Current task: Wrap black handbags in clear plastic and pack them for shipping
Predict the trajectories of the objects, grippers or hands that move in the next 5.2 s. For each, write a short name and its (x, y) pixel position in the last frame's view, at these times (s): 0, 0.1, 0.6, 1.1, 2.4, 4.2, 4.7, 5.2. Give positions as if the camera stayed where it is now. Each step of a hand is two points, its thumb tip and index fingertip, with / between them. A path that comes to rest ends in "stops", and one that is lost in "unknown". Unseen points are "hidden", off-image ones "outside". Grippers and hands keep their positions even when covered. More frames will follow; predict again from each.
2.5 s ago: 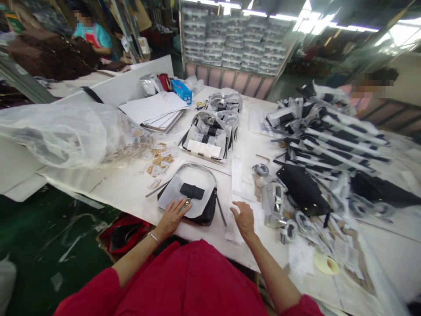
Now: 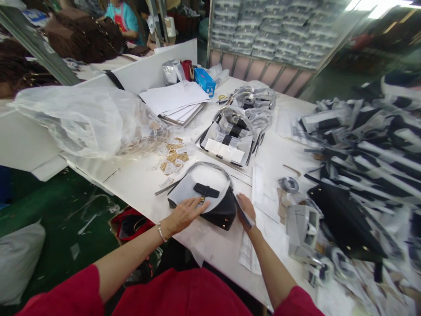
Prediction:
black handbag with translucent cover: (204, 197) (206, 198) (211, 197) (217, 201) (219, 190) hidden (216, 191) (217, 195)
clear plastic wrapping band: (243, 213) (240, 208) (223, 184) hidden (221, 201) hidden (208, 196) (220, 204)
left hand: (193, 209)/(208, 203) (199, 212)/(213, 207) (206, 207)/(220, 206) (209, 216)/(219, 212) (204, 209)/(214, 207) unknown
right hand: (239, 203)/(237, 196) (255, 202)/(254, 198) (221, 186)/(224, 188) (242, 193)/(239, 188) (205, 261)/(204, 260) outside unknown

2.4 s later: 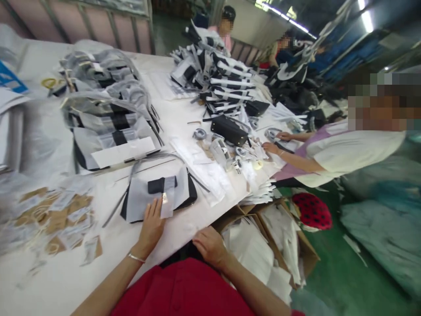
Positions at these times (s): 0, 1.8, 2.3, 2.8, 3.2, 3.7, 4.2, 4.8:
white rectangular foam strip: hidden hidden hidden (249, 182) (204, 145) (195, 141) (186, 173) (163, 250)
small stack of white foam strips: hidden hidden hidden (244, 179) (184, 147) (190, 143) stops
clear plastic wrapping band: (168, 196) hidden (155, 205) (170, 198) (170, 199) (170, 198) (170, 199) (169, 195)
right hand: (194, 244)/(193, 244) (243, 224)/(248, 224) unknown

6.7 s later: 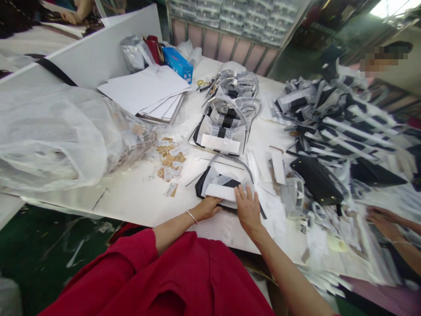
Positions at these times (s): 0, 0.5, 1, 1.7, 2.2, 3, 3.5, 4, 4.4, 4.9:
clear plastic wrapping band: (222, 181) (222, 181) (222, 181) (222, 181) (222, 181) (244, 182) (259, 182) (232, 200) (226, 221) (214, 230)
left hand: (220, 209)/(226, 199) (215, 206)/(220, 201) (224, 211)/(229, 201) (222, 221)/(231, 200) (224, 220)/(232, 199) (225, 219)/(232, 199) (225, 219)/(232, 199) (227, 217)/(231, 201) (229, 207)/(233, 196) unknown
right hand: (240, 202)/(233, 188) (238, 207)/(227, 194) (235, 207)/(225, 195) (233, 197)/(233, 189) (241, 180)/(244, 185) (232, 178)/(227, 177) (267, 177)/(265, 176) (236, 203)/(229, 200) (235, 209)/(229, 205) (227, 244)/(218, 235)

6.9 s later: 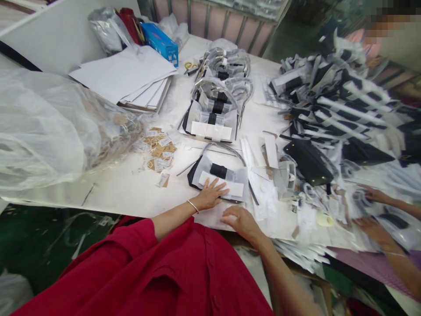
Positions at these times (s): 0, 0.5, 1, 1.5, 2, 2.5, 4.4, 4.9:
clear plastic wrapping band: (214, 215) (215, 211) (215, 214) (213, 215) (212, 214) (233, 185) (217, 182) (218, 183)
left hand: (220, 200)/(229, 190) (225, 194)/(227, 190) (225, 195)/(225, 194) (223, 196)/(224, 194) (224, 195)/(224, 193) (224, 193)/(224, 193) (227, 190)/(230, 187) (227, 189)/(230, 187)
right hand: (223, 216)/(224, 218) (229, 194)/(229, 198) (227, 209)/(223, 208) (223, 223)/(218, 223) (220, 221)/(218, 225) (233, 180)/(233, 184) (295, 186)/(293, 189) (302, 199)/(302, 204)

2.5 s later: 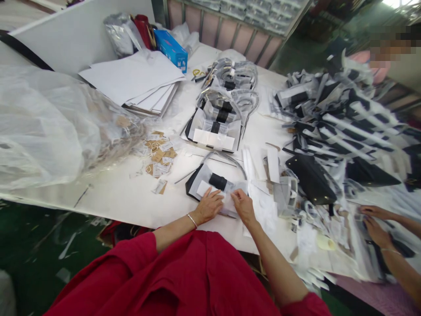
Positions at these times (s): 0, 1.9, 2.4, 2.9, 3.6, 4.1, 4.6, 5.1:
clear plastic wrapping band: (232, 198) (220, 195) (222, 197) (222, 198) (223, 198) (224, 199) (228, 200) (228, 200)
left hand: (222, 206)/(222, 206) (225, 203)/(229, 200) (226, 203)/(228, 200) (225, 204)/(229, 202) (226, 206)/(229, 203) (225, 206)/(229, 203) (225, 205)/(229, 203) (225, 205)/(230, 196)
right hand: (232, 194)/(232, 198) (297, 205)/(294, 207) (303, 220)/(303, 225) (288, 221)/(292, 226) (227, 193)/(229, 190) (234, 176)/(231, 175) (234, 195)/(229, 189) (233, 193)/(230, 186)

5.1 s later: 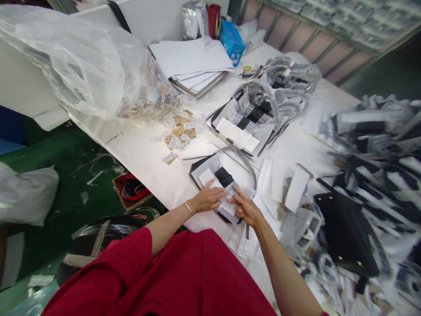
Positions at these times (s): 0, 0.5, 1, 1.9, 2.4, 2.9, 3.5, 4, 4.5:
clear plastic wrapping band: (225, 197) (226, 198) (222, 195) (225, 195) (219, 194) (215, 186) stops
left hand: (221, 202)/(229, 196) (221, 202)/(230, 198) (221, 203)/(229, 198) (220, 201)/(229, 195) (216, 199)/(223, 195) (196, 182)/(204, 183) (196, 180)/(203, 181) (199, 179)/(202, 181) (189, 182)/(205, 184)
right hand: (233, 194)/(234, 188) (234, 196)/(234, 187) (264, 182)/(252, 176) (231, 187)/(241, 171) (216, 204)/(222, 190) (207, 207)/(219, 193) (202, 206)/(213, 191) (196, 216)/(211, 193) (235, 225)/(230, 216)

